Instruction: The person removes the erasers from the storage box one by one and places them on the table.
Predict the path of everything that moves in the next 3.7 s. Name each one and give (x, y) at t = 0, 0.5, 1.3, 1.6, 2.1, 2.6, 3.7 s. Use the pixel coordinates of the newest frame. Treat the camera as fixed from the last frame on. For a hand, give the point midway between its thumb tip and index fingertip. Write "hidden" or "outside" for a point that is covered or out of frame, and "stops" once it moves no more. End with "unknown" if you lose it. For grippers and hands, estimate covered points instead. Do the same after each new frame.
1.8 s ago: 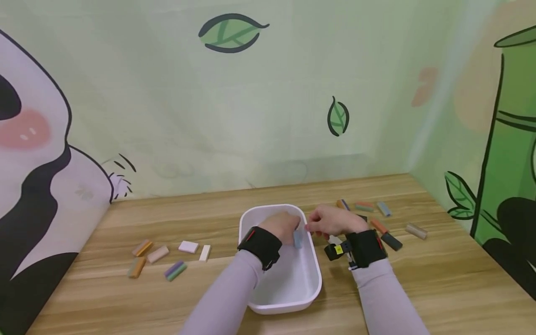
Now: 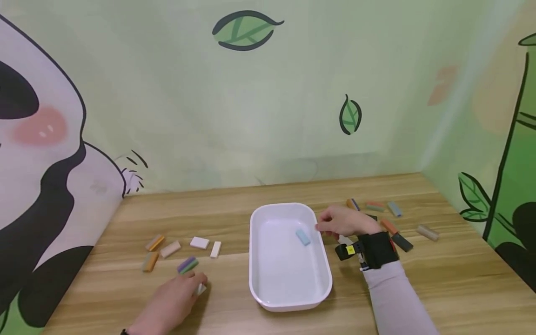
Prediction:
light blue eraser: (302, 236) (302, 236) hidden hidden hidden (252, 225) hidden
left hand: (206, 280) (242, 250) (298, 234) (298, 239) (297, 237) (257, 224) unknown

